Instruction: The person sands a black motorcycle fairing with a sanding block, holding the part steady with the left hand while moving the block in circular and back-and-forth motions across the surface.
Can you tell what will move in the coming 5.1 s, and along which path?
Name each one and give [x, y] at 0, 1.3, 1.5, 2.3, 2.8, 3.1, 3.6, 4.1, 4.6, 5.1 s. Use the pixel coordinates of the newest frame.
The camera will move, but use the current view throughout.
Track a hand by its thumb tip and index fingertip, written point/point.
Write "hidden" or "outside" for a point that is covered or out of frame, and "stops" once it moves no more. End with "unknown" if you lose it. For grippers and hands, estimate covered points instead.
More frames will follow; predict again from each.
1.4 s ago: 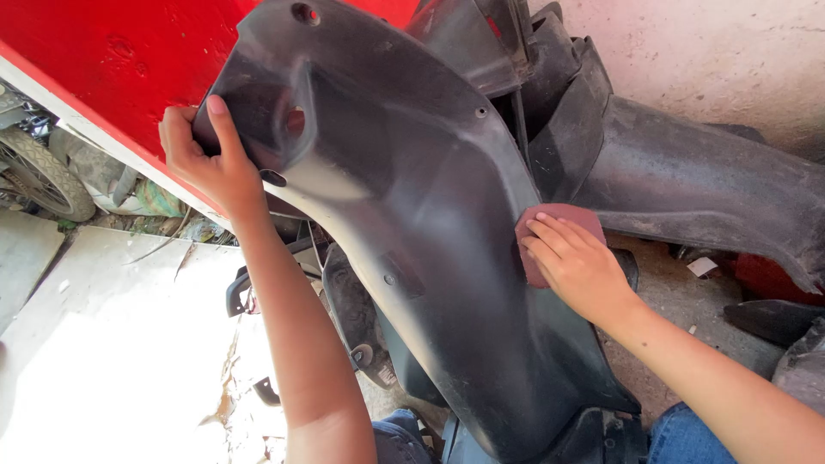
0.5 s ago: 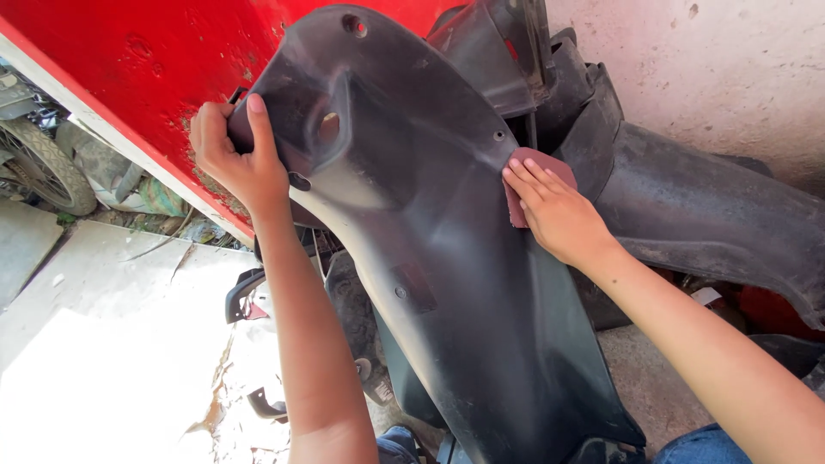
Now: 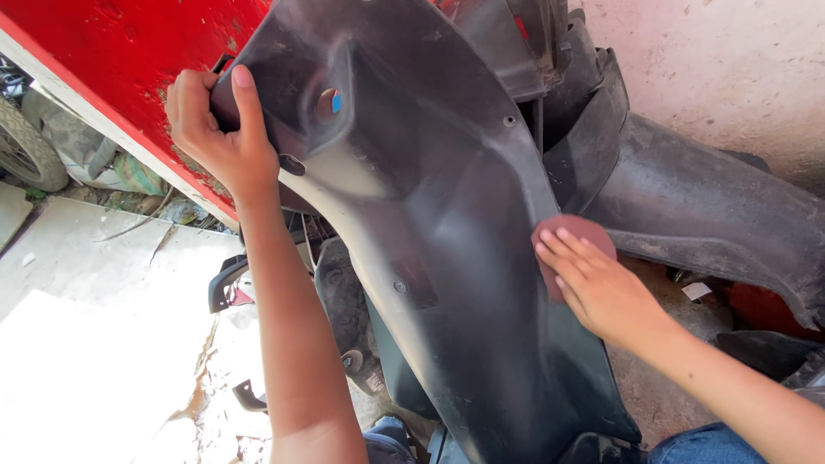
maroon sanding pad: [572, 251] [525, 159] [516, 137] [521, 139] [576, 274] [568, 229] [565, 224] [573, 237] [569, 237] [572, 260]
right hand: [565, 287]/[541, 244] [523, 186]/[502, 150] [515, 165]/[484, 139] [508, 167]/[489, 137] [562, 309]/[540, 268] [560, 260]/[538, 214] [557, 253]/[535, 212] [562, 267]/[541, 224] [554, 268]/[536, 226] [545, 291]/[537, 248]

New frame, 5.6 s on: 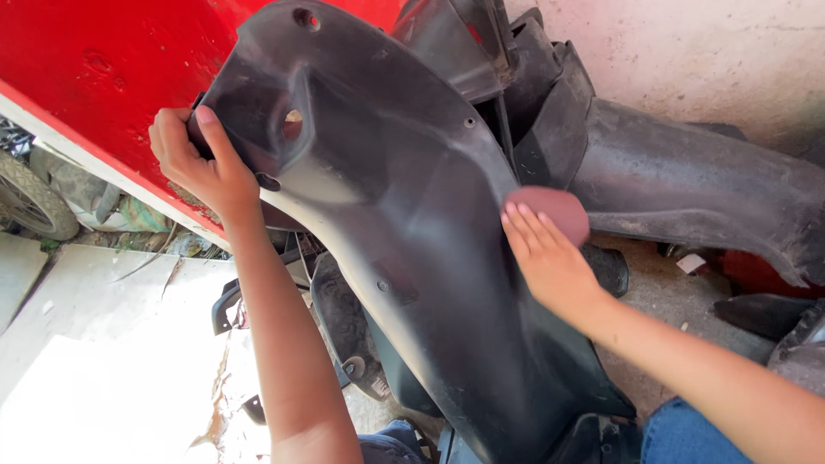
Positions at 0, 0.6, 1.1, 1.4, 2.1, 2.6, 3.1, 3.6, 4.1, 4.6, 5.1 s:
maroon sanding pad: [545, 220] [544, 195] [535, 174] [507, 135] [529, 159] [539, 193] [546, 207] [547, 203] [545, 205] [556, 242] [560, 218]
right hand: [533, 256]/[514, 215] [525, 230]/[507, 191] [522, 208]/[503, 180] [490, 170]/[473, 142] [500, 196]/[488, 148] [496, 243]/[502, 178] [493, 270]/[498, 198] [496, 256]/[505, 189] [487, 261]/[502, 190] [489, 308]/[496, 230] [500, 273]/[515, 203]

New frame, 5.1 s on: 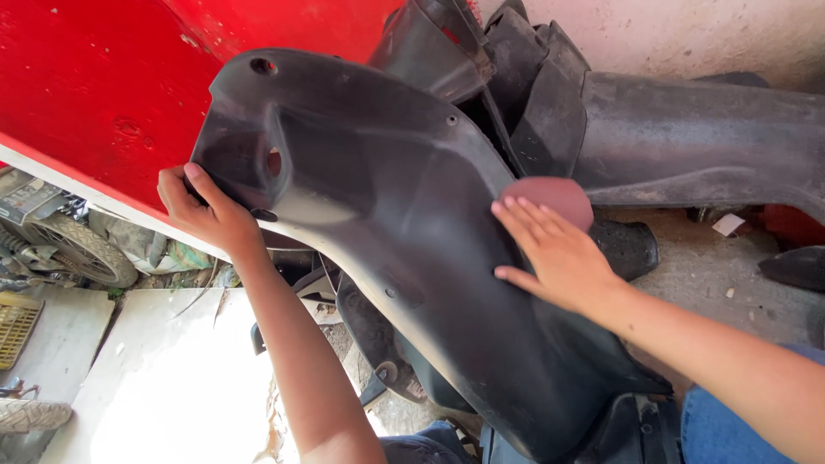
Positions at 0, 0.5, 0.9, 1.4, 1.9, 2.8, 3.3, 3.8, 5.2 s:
maroon sanding pad: [545, 210] [543, 217] [542, 225] [528, 222] [545, 240] [533, 215] [541, 227] [559, 267] [553, 242]
right hand: [497, 272]/[500, 202] [499, 265]/[503, 205] [540, 249]/[515, 219] [518, 255]/[514, 210] [529, 278]/[521, 234] [522, 249]/[512, 208] [530, 263]/[513, 224] [547, 307]/[521, 263] [551, 283]/[518, 239]

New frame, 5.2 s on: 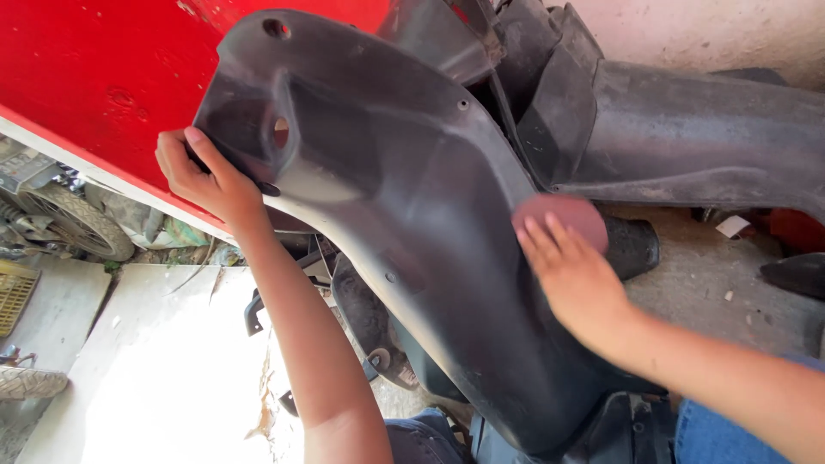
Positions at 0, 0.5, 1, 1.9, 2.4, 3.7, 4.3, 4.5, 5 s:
maroon sanding pad: [559, 229] [558, 227] [529, 206] [531, 209] [520, 194] [505, 161] [510, 185] [482, 142] [495, 161]
right hand: [555, 271]/[525, 226] [550, 267]/[525, 222] [534, 239]/[521, 195] [531, 263]/[520, 195] [525, 238]/[509, 179] [523, 208]/[496, 157] [530, 232]/[502, 183] [497, 182]/[475, 137] [508, 202]/[487, 155]

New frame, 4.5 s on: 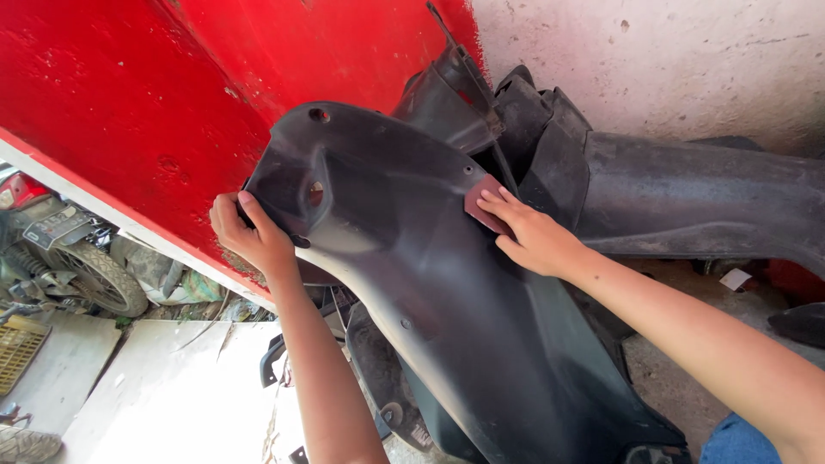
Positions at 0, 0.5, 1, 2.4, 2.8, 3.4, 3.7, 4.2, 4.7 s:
maroon sanding pad: [490, 205] [501, 221] [512, 233] [545, 269] [551, 279] [573, 303] [557, 265] [559, 277] [575, 302]
left hand: [243, 193]/[249, 206] [243, 196]/[248, 208] [243, 197]/[249, 212] [254, 192]/[255, 209] [261, 189]/[260, 208] stops
right hand: [503, 239]/[483, 201] [514, 257]/[494, 216] [520, 273]/[505, 229] [550, 315]/[535, 267] [552, 331]/[536, 276] [570, 365]/[546, 304] [561, 314]/[537, 267] [563, 334]/[536, 285] [579, 354]/[552, 308]

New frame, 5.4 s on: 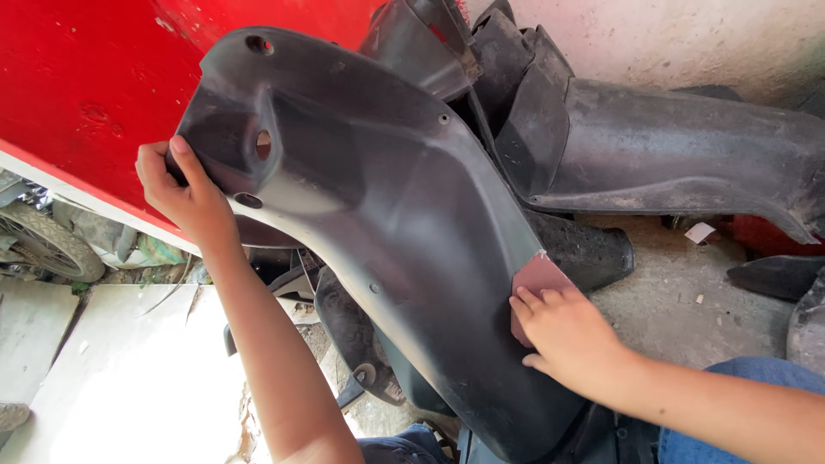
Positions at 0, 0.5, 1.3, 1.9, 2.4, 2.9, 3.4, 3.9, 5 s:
large black motorcycle fairing panel: [424, 237] [423, 238] [412, 219] [404, 190] [403, 188] [403, 189] [402, 188] [405, 185] [398, 189]
maroon sanding pad: [543, 295] [552, 300] [548, 284] [510, 228] [530, 202] [535, 198] [526, 189] [550, 222] [529, 228]
left hand: [175, 137]/[181, 157] [170, 144]/[177, 164] [162, 148]/[98, 160] [370, 152]/[308, 115] [380, 156]/[334, 116] [381, 154]/[335, 115] [379, 153]/[334, 115] [382, 157]/[340, 121] [374, 157]/[333, 121]
right hand: [532, 359]/[521, 299] [538, 309]/[548, 218] [530, 281]/[522, 260] [497, 224]/[490, 204] [523, 196]/[534, 168] [532, 191]/[520, 171] [519, 193]/[546, 136] [534, 237]/[513, 225] [508, 259]/[492, 212]

